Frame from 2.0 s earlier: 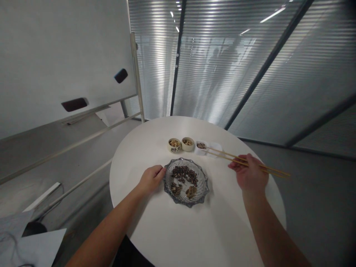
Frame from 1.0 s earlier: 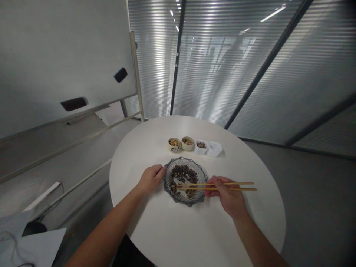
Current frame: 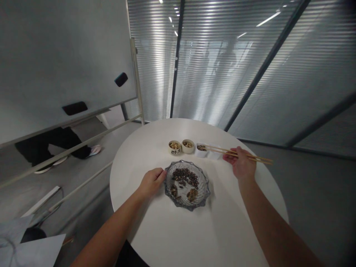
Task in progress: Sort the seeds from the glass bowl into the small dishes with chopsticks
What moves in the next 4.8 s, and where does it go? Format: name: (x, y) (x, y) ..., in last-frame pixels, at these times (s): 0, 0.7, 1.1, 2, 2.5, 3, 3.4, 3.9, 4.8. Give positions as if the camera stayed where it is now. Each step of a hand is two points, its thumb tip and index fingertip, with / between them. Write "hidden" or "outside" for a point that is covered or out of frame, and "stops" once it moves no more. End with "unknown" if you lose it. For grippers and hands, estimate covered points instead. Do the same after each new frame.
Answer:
pair of wooden chopsticks: (236, 154) (219, 190) (212, 189) (211, 188) (218, 187) (244, 164) (237, 157) (231, 166) (224, 172)
right hand: (238, 145)/(235, 150) (212, 180)/(208, 187) (206, 181)/(202, 186) (204, 179)/(201, 185) (216, 178)/(211, 182) (244, 157)/(242, 161) (239, 148)/(236, 153) (239, 158)/(229, 162) (233, 160)/(221, 169)

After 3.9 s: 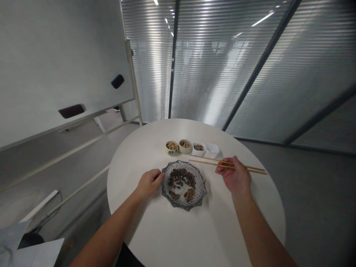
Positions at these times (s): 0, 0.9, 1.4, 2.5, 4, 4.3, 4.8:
pair of wooden chopsticks: (227, 165) (219, 171) (220, 172) (211, 188) (233, 155) (239, 171) (219, 189)
right hand: (234, 157)/(225, 162) (228, 159)/(217, 168) (225, 162)/(217, 169) (208, 178)/(205, 186) (234, 148)/(231, 152) (238, 164)/(234, 166) (215, 180)/(212, 188)

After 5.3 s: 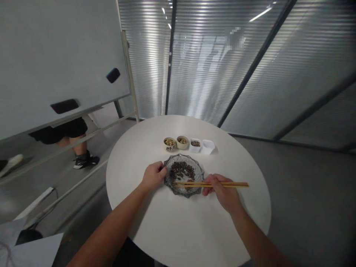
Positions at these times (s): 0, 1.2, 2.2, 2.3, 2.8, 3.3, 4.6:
pair of wooden chopsticks: (211, 185) (211, 185) (215, 188) (218, 188) (230, 182) (226, 148) (214, 183)
right hand: (209, 174)/(205, 184) (212, 175)/(206, 184) (214, 178)/(208, 187) (218, 177)/(212, 185) (234, 170)/(226, 177) (230, 139)/(225, 145) (211, 174)/(209, 181)

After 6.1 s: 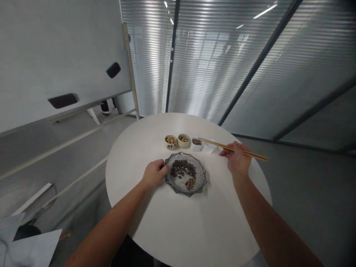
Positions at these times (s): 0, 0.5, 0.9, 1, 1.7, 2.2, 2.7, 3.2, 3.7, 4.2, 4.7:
pair of wooden chopsticks: (233, 149) (227, 175) (223, 177) (223, 177) (230, 175) (232, 149) (234, 155) (235, 173) (223, 175) (218, 175) (220, 177)
right hand: (234, 141)/(231, 147) (225, 169)/(223, 174) (220, 167)/(218, 176) (221, 166)/(218, 176) (238, 166)/(233, 174) (244, 140)/(235, 148) (239, 147)/(233, 152) (230, 164)/(224, 172) (220, 165)/(217, 173) (219, 165)/(215, 173) (222, 166)/(217, 174)

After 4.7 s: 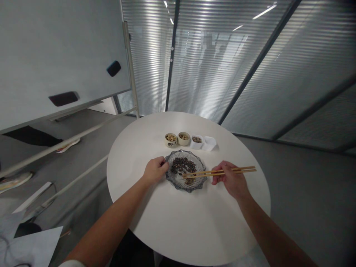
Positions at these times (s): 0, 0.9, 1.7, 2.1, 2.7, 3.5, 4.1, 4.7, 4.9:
pair of wooden chopsticks: (219, 173) (221, 176) (235, 145) (235, 145) (223, 168) (220, 170) (222, 171) (229, 173) (226, 178)
right hand: (222, 162)/(216, 171) (227, 163)/(219, 173) (246, 134)/(237, 143) (248, 137)/(235, 143) (222, 158)/(220, 166) (219, 159)/(217, 168) (226, 158)/(220, 169) (230, 164)/(226, 171) (224, 169)/(222, 176)

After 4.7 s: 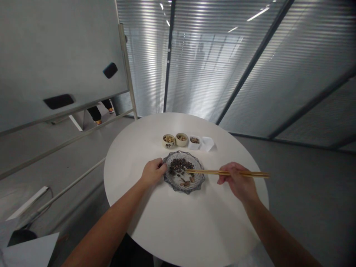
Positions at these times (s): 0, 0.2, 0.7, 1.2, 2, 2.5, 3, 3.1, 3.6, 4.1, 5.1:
pair of wooden chopsticks: (227, 174) (224, 178) (223, 180) (227, 181) (227, 188) (238, 191) (225, 143) (227, 144) (234, 167) (224, 171) (241, 189)
right hand: (227, 164)/(224, 172) (222, 169)/(220, 176) (220, 168)/(216, 179) (226, 169)/(220, 178) (220, 179)/(216, 185) (230, 180)/(222, 186) (224, 135)/(219, 142) (227, 134)/(221, 141) (228, 158)/(226, 166) (219, 161)/(217, 170) (237, 180)/(228, 188)

